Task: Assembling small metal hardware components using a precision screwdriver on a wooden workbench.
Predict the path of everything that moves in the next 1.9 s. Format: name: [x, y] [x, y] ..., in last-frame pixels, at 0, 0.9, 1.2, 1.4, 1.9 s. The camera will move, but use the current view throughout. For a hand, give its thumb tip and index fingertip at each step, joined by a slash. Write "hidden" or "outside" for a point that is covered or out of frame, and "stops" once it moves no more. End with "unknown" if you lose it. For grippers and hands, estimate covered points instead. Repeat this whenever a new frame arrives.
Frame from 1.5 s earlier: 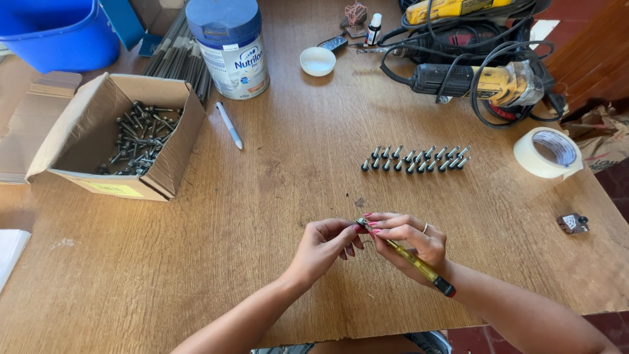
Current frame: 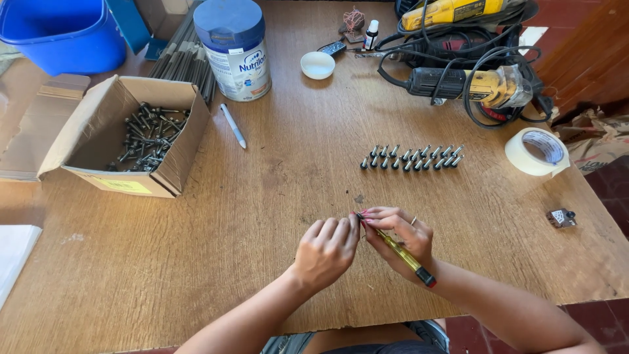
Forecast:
yellow precision screwdriver: [398, 250] [409, 230] [406, 231] stops
small metal bolt with black washer: [359, 217] [352, 207] [354, 206] [357, 209] [358, 213]
left hand: [352, 230]/[355, 219] [351, 212]/[358, 214] [351, 211]/[362, 213] [355, 214]/[367, 215] [361, 221]/[362, 218]
right hand: [360, 226]/[367, 226] [373, 219]/[378, 211] [365, 220]/[371, 215] [365, 219]/[369, 216] [366, 222]/[371, 222]

